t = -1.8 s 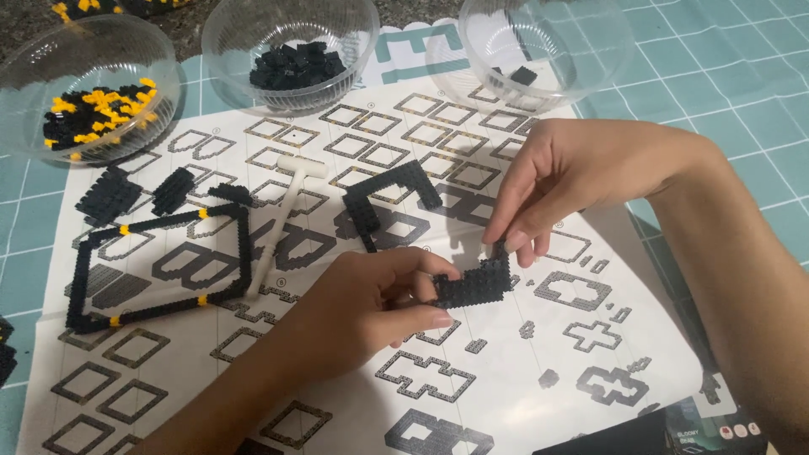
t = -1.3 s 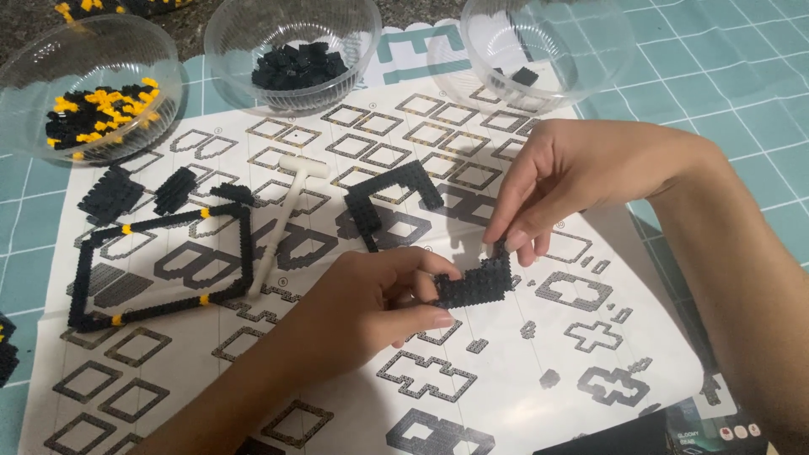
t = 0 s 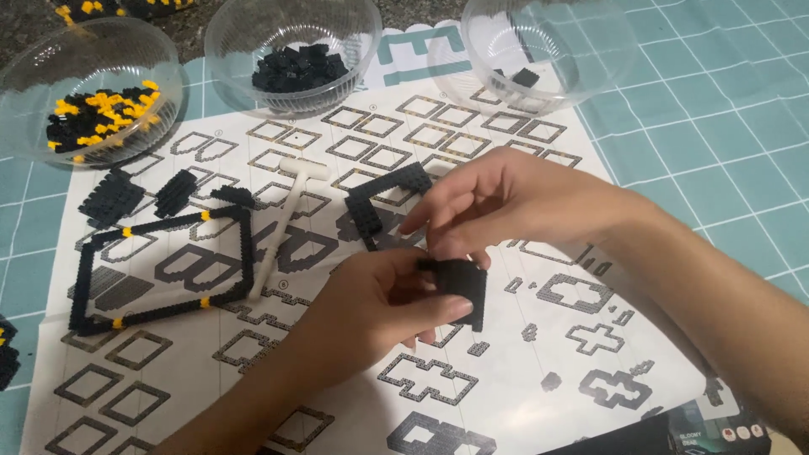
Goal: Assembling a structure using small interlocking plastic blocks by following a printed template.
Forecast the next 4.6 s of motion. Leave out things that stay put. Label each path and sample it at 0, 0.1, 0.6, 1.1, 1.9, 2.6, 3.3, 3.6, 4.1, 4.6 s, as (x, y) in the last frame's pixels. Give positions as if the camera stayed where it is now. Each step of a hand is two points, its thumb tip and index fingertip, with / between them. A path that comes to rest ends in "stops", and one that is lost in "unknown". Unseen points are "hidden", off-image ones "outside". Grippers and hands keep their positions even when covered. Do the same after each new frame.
stepped black block corner section: (461, 286) (458, 282) (427, 260) (446, 282) (438, 293) (418, 332) (414, 332) (398, 324) (406, 323) (411, 269)
U-shaped black block section: (386, 188) (386, 188) (386, 188) (386, 188) (386, 188) (386, 188) (398, 189) (393, 197) (349, 178) (378, 109)
left hand: (463, 309)/(467, 294) (461, 299)/(462, 291) (446, 282)/(429, 275) (433, 299)/(409, 280) (425, 324)/(412, 284) (428, 379)/(405, 308) (373, 246)/(359, 188) (332, 229)/(347, 194) (343, 233)/(349, 222) (363, 232)/(374, 185)
right hand: (439, 250)/(445, 254) (447, 254)/(437, 249) (472, 267)/(408, 216) (469, 264)/(416, 241) (478, 312)/(462, 278) (472, 318)/(464, 309) (430, 381)/(409, 311) (427, 365)/(386, 300) (412, 341)/(374, 324) (401, 275)/(371, 278)

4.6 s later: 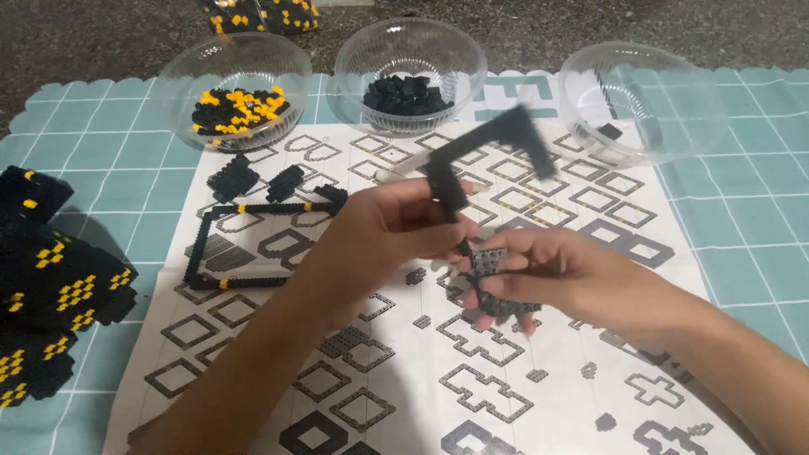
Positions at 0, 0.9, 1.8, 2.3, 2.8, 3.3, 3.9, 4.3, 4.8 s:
stepped black block corner section: (497, 284) (501, 291) (503, 292) (513, 295) (489, 322) (492, 313) (472, 308) (508, 376) (471, 386)
U-shaped black block section: (487, 140) (495, 143) (498, 146) (502, 145) (508, 192) (511, 185) (490, 203) (502, 254) (488, 263)
left hand: (462, 243)/(473, 204) (470, 233)/(482, 210) (477, 238)/(475, 223) (490, 265)/(485, 216) (471, 285)/(485, 242) (477, 278)/(482, 254) (462, 256)/(446, 209) (463, 268)/(455, 242) (456, 290)/(474, 246)
right hand: (487, 287)/(456, 285) (491, 292)/(449, 271) (493, 292)/(453, 281) (510, 300)/(481, 293) (562, 190)/(552, 208) (561, 181)/(556, 194) (531, 198)/(516, 192) (522, 239)/(512, 235) (509, 252)/(498, 235)

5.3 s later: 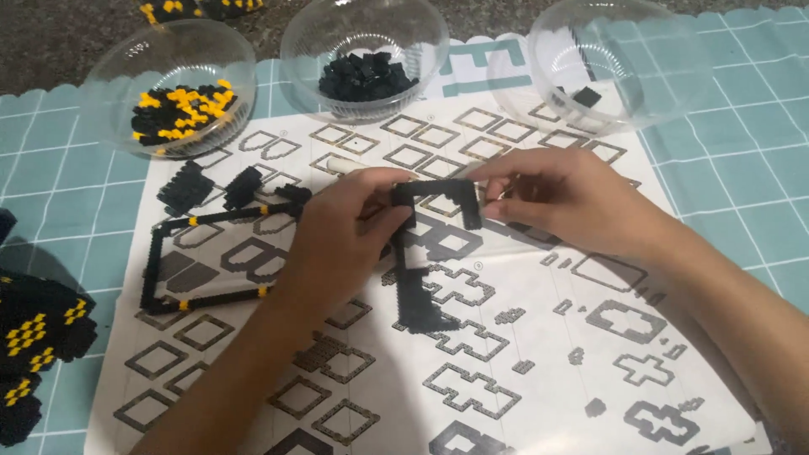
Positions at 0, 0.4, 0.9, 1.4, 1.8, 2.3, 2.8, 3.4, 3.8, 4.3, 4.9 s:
stepped black block corner section: (420, 307) (428, 323) (438, 330) stops
U-shaped black block section: (435, 195) (435, 207) (441, 211) stops
left hand: (404, 210)/(408, 180) (418, 252)/(425, 192) (424, 333)/(432, 291) (432, 351)/(411, 331) (446, 347)/(427, 327) (412, 351)/(431, 316) (416, 355)/(441, 313) (444, 321)/(455, 280) (329, 54)/(373, 63) (358, 38)/(387, 55) (352, 63)/(371, 68)
right hand: (488, 214)/(463, 183) (493, 213)/(470, 200) (492, 205)/(472, 197) (494, 204)/(475, 194) (498, 198)/(475, 191) (496, 201)/(477, 193) (500, 201)/(474, 203) (487, 210)/(463, 191) (483, 209)/(467, 201) stops

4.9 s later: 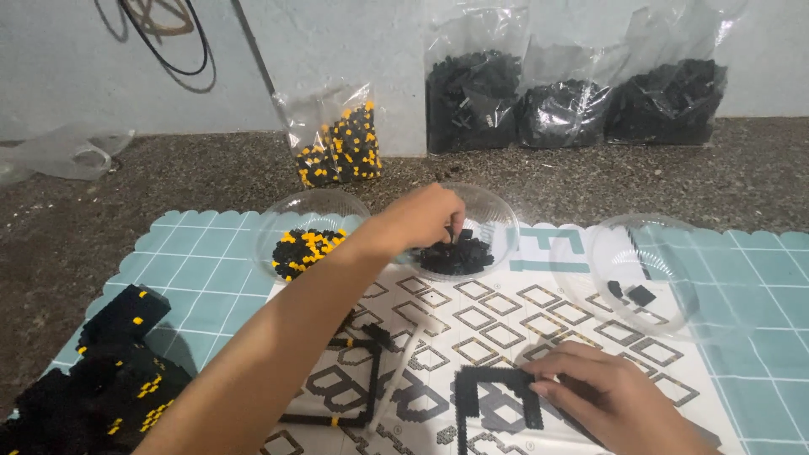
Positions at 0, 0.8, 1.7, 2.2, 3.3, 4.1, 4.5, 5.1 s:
left hand: (440, 233)/(455, 239) (429, 217)/(449, 217) (433, 227)/(455, 222) (491, 374)/(509, 369) outside outside outside outside
right hand: (537, 389)/(521, 373) (537, 388)/(518, 371) (546, 394)/(528, 375) (548, 408)/(528, 393) outside outside outside outside

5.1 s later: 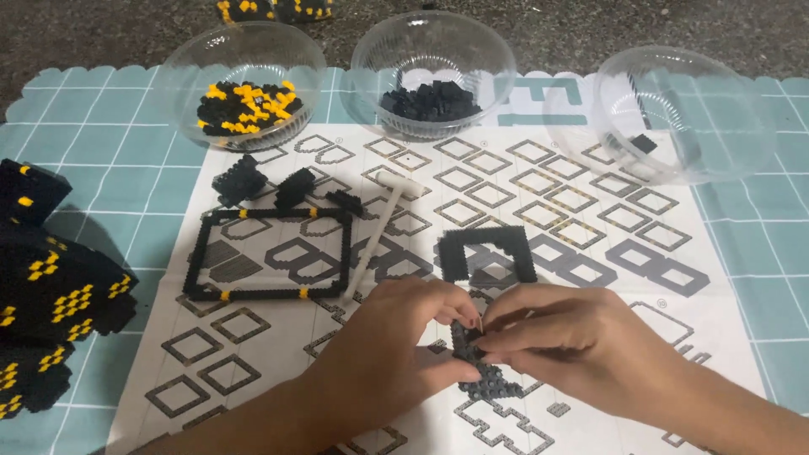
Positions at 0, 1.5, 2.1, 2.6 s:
right hand: (496, 357)/(471, 356) (486, 372)/(475, 345) (496, 355)/(474, 349) (488, 358)/(472, 346)

